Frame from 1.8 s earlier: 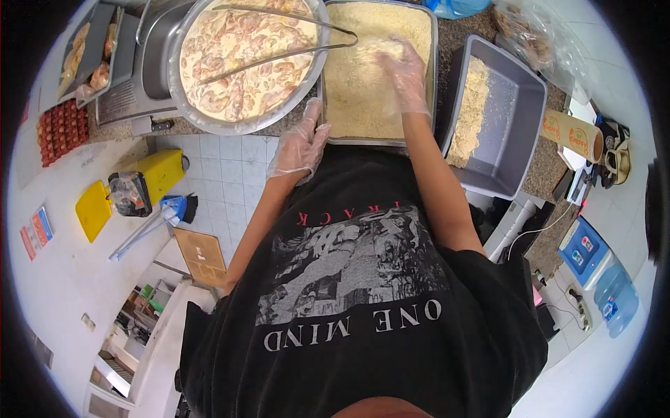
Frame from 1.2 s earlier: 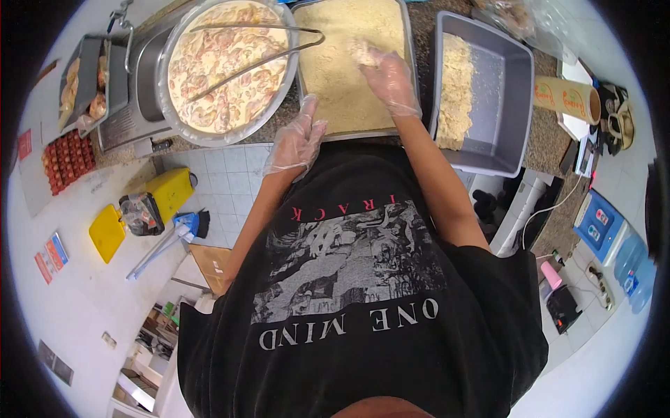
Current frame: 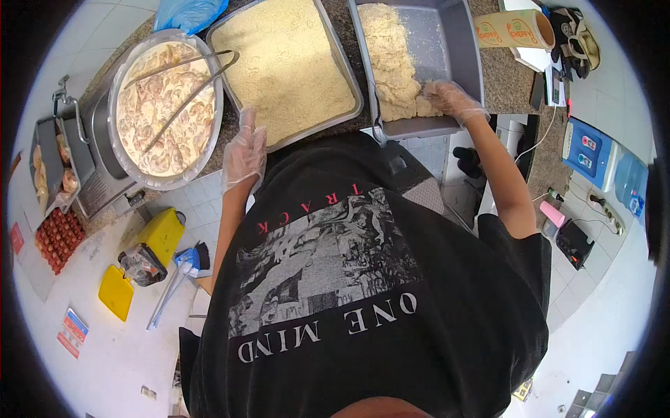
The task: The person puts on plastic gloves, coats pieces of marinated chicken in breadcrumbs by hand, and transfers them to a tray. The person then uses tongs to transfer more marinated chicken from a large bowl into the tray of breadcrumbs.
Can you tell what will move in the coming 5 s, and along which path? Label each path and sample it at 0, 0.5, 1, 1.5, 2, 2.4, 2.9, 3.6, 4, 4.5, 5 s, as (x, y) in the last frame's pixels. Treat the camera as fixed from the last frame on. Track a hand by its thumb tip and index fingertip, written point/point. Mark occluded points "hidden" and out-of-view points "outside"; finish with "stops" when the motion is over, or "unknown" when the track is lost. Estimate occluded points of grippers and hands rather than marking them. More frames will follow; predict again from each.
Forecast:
metal tongs: (184, 83) (184, 83) (184, 83) (184, 83) (184, 83) (163, 97) (181, 162) (175, 151) (225, 80) (214, 106) (213, 71)
left hand: (262, 130)/(251, 110) (264, 119)/(262, 112) (288, 137)/(286, 137) (274, 147)/(276, 143) (271, 118)/(270, 114) (168, 188)/(159, 178) (130, 208)/(127, 200) (122, 208)/(118, 199) (142, 207)/(137, 197) (165, 199)/(159, 187) (165, 209)/(157, 198)
right hand: (429, 95)/(431, 91) (427, 56)/(423, 51) (323, 119)/(324, 117) (320, 127)/(320, 126) (284, 80)/(285, 68) (180, 102)/(152, 75) (171, 182)/(163, 162) (168, 174)/(168, 158) (232, 97)/(240, 72) (226, 105)/(227, 91) (223, 82)/(223, 50)

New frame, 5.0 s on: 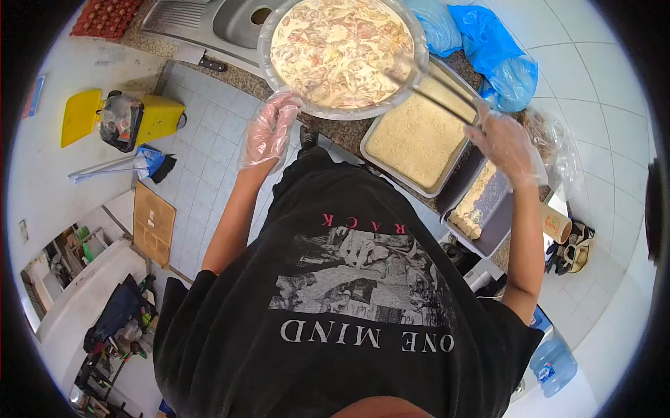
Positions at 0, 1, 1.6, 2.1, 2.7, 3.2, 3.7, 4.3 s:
metal tongs: (440, 96) (496, 153) (473, 118) (433, 102) (401, 105) (428, 88) (399, 92) (371, 93)
marinated chicken piece: hidden (475, 96) (433, 75) stops
left hand: (292, 110)/(292, 94) (291, 76)/(293, 64) (284, 82)/(285, 70) (274, 87)/(273, 76) (260, 96)/(259, 84) (267, 87)/(269, 76) (288, 86)/(290, 75) (298, 89)/(301, 77)
right hand: (470, 127)/(480, 113) (501, 191)/(495, 184) (479, 147)/(480, 144) (469, 130)/(471, 107) (435, 120)/(435, 113) (454, 106)/(461, 93) (436, 119)/(441, 120) (410, 117)/(415, 109)

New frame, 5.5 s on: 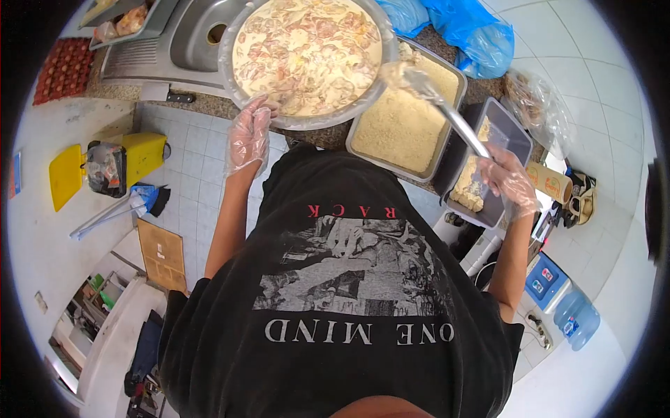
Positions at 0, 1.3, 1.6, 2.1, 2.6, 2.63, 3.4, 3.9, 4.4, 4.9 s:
metal tongs: (452, 117) (389, 100) (372, 89) (393, 95) (389, 75) (384, 82) (411, 69) (375, 99) (467, 123) (447, 112)
marinated chicken piece: (396, 75) (421, 68) stops
marinated chicken piece: hidden hidden hidden hidden hidden hidden hidden (321, 81) (441, 86) (436, 77)
left hand: (267, 111)/(267, 98) (252, 114)/(252, 102) (239, 122)/(240, 109) (234, 125)/(233, 113) (235, 118)/(235, 105) (235, 118)/(235, 105) (231, 111)/(231, 98) (244, 112)/(245, 99) (273, 112)/(272, 98) (279, 110)/(279, 98)
right hand: (479, 160)/(474, 150) (440, 127)/(439, 99) (422, 96)/(421, 84) (442, 110)/(443, 101) (438, 103)/(444, 88) (433, 107)/(439, 94) (456, 103)/(462, 86) (423, 124)/(425, 117) (487, 164)/(493, 156) (459, 147)/(465, 143)

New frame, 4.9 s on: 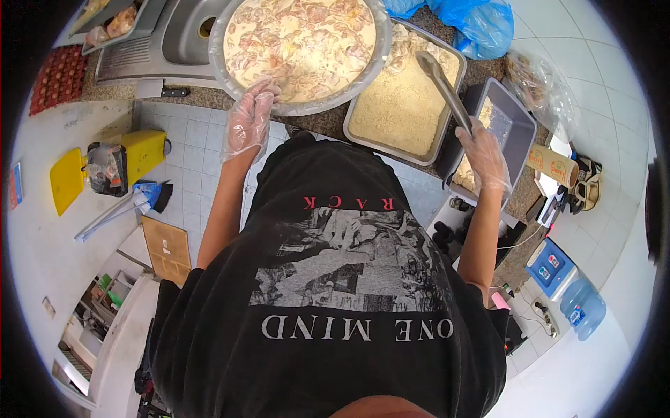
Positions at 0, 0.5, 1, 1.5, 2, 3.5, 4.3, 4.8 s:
metal tongs: (446, 92) (421, 74) (378, 54) (379, 62) (350, 74) (463, 114) (457, 106) (463, 115)
marinated chicken piece: hidden hidden hidden hidden hidden (436, 81) (421, 72) (421, 72)
left hand: (270, 96)/(271, 84) (252, 96)/(252, 83) (244, 106)/(245, 94) (237, 111)/(238, 96) (243, 105)/(245, 94) (276, 95)/(279, 83) (263, 94)/(266, 82) (266, 95)/(270, 83)
right hand: (460, 128)/(467, 124) (460, 114)/(465, 93) (426, 64)/(431, 56) (430, 88)/(436, 79) (395, 97)/(405, 85) (478, 160)/(481, 155) (469, 145)/(479, 139) (474, 148)/(487, 149)

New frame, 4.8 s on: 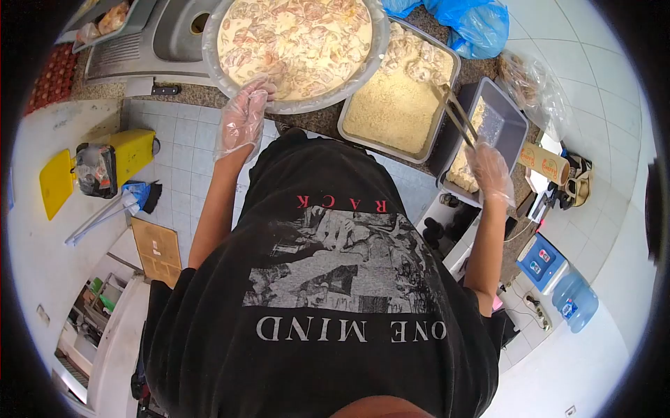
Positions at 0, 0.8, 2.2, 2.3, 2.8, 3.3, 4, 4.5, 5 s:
metal tongs: (457, 114) (437, 90) (381, 53) (390, 39) (343, 62) (430, 91) (429, 129) (423, 100) (319, 79)
marinated chicken piece: hidden hidden hidden hidden hidden (373, 50) (384, 89) stops
left hand: (263, 93)/(266, 80) (247, 96)/(249, 83) (239, 97)/(240, 85) (239, 97)/(239, 85) (235, 99)/(239, 85) (247, 93)/(251, 81) (266, 89)/(270, 77) (253, 92)/(256, 80) (219, 109)/(222, 94)
right hand: (469, 147)/(481, 147) (473, 129)/(481, 116) (428, 79)/(433, 75) (432, 68)/(439, 54) (388, 89)/(395, 76) (459, 138)/(453, 132) (447, 161)/(454, 151) (451, 139)/(458, 125) (381, 83)/(379, 71)

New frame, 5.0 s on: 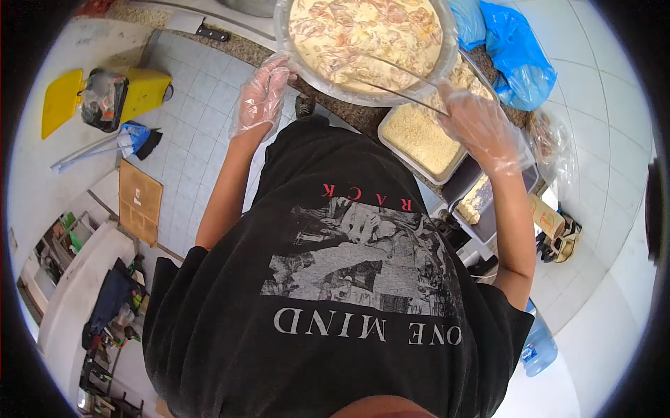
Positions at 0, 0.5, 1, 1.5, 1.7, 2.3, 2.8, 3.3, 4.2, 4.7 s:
metal tongs: (398, 82) (404, 81) (448, 87) (451, 76) (468, 65) (421, 83) (465, 75) (408, 96) (412, 95) (494, 160)
marinated chicken piece: hidden hidden hidden hidden hidden hidden hidden hidden (369, 72) (471, 102)
left hand: (286, 70)/(289, 57) (269, 78)/(274, 64) (296, 71)/(300, 59) (292, 74)/(296, 62) (294, 77)/(298, 65) (297, 69)/(302, 56) (302, 73)/(304, 61) (300, 72)/(305, 59) (310, 70)/(315, 59) (341, 73)/(344, 64)
right hand: (452, 108)/(454, 97) (447, 106)/(451, 98) (480, 125)/(495, 111) (484, 113)/(492, 106) (496, 108)/(508, 105) (458, 115)/(463, 98) (490, 119)/(505, 113) (439, 127)/(449, 121) (444, 130)/(455, 126) (500, 207)/(493, 206)

